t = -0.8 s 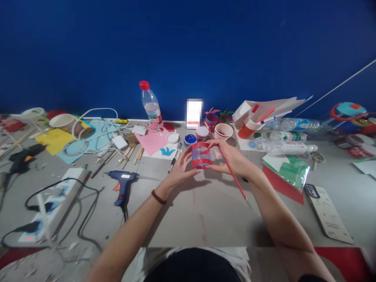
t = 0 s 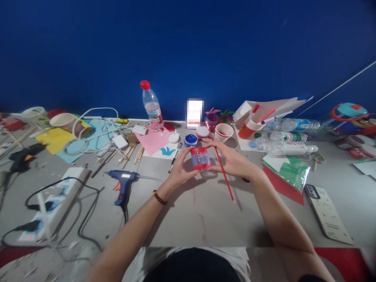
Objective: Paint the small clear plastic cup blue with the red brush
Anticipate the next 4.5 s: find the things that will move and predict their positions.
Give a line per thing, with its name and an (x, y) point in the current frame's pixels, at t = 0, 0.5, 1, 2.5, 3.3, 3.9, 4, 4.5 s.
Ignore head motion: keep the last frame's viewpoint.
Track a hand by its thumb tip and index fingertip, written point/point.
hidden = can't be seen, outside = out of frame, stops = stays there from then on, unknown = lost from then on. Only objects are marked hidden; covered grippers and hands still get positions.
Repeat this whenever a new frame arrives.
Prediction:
long red paintbrush: (223, 170) (264, 149) (247, 140) (247, 137) (246, 137) (260, 137) stops
right hand: (207, 169)/(203, 148) (231, 138)/(218, 140) (219, 143)/(218, 148) (227, 138)/(225, 146) (231, 138)/(229, 146) (223, 142)/(222, 148) stops

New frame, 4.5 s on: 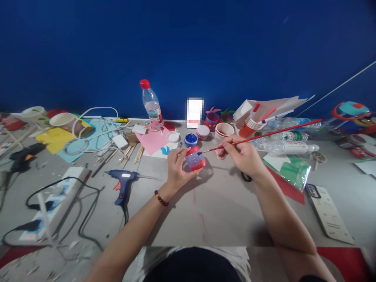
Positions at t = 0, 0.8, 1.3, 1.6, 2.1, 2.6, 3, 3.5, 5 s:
long red paintbrush: (258, 137) (265, 131) (223, 109) (212, 114) (212, 110) (211, 112) (211, 111) (208, 113) (208, 113)
right hand: (223, 142)/(221, 149) (227, 136)/(227, 142) (203, 124)/(203, 128) (198, 125)/(197, 130) (198, 123)/(197, 127) (197, 123)/(195, 127) (197, 124)/(194, 127) (195, 125)/(193, 129) (198, 125)/(196, 130)

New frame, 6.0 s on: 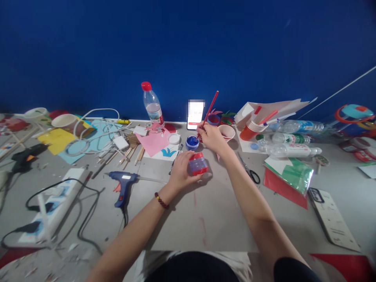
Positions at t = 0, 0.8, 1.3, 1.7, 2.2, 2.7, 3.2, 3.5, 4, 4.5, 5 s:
long red paintbrush: (208, 114) (209, 114) (210, 113) (209, 112) (216, 111) (251, 114) (269, 129) (252, 136) (247, 138) stops
left hand: (202, 173)/(196, 154) (202, 173)/(196, 153) (202, 173)/(196, 153) (202, 173)/(196, 154) (202, 173)/(196, 153) (200, 171)/(190, 152) stops
right hand: (199, 128)/(197, 132) (199, 128)/(198, 132) (199, 127)/(198, 131) (199, 128)/(197, 132) (201, 125)/(200, 129) (224, 118)/(226, 124) (234, 135)/(234, 138) (218, 143)/(220, 147) stops

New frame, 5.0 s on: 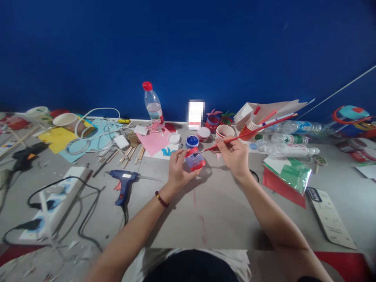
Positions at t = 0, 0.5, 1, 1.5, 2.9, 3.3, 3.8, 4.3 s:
long red paintbrush: (244, 136) (254, 131) (244, 136) (247, 135) (252, 134) (253, 134) (253, 133) (249, 134)
right hand: (216, 140)/(217, 146) (221, 137)/(223, 142) (214, 142)/(216, 148) (218, 140)/(219, 145) (219, 139)/(221, 143) (223, 137)/(225, 142) (221, 137)/(223, 141) (218, 141)/(220, 147)

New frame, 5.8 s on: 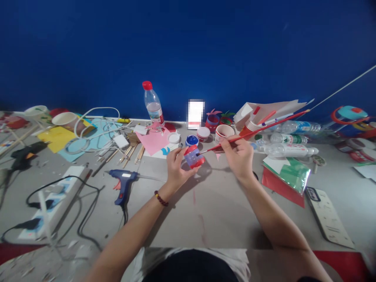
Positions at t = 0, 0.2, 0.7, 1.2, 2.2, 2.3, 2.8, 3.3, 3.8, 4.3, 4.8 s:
long red paintbrush: (253, 132) (245, 136) (255, 131) (252, 143) (252, 134) (255, 134) (246, 140) (248, 142) (256, 136) (251, 135) (253, 133)
right hand: (220, 139)/(222, 143) (214, 143)/(215, 149) (220, 138)/(222, 143) (212, 147)/(212, 152) (217, 141)/(218, 146) (217, 141)/(219, 145) (211, 145)/(211, 150) (211, 148)/(211, 151) (216, 143)/(217, 148) (216, 143)/(217, 147) (220, 140)/(221, 144)

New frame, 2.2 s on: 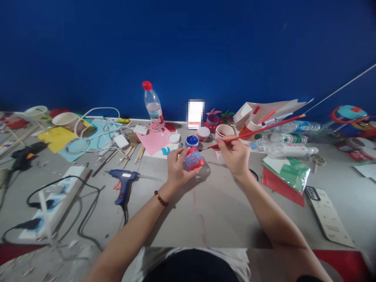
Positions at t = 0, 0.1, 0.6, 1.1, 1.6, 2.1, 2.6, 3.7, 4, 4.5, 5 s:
long red paintbrush: (251, 133) (255, 133) (246, 139) (248, 141) (256, 135) (251, 134) (253, 132) (248, 131) (256, 130) (250, 131) (247, 134)
right hand: (216, 141)/(218, 145) (217, 140)/(219, 145) (211, 144)/(211, 149) (211, 147)/(211, 150) (216, 142)/(217, 147) (216, 142)/(217, 146) (220, 139)/(221, 143) (217, 140)/(219, 145) (221, 138)/(222, 142) (217, 141)/(219, 145) (215, 144)/(216, 148)

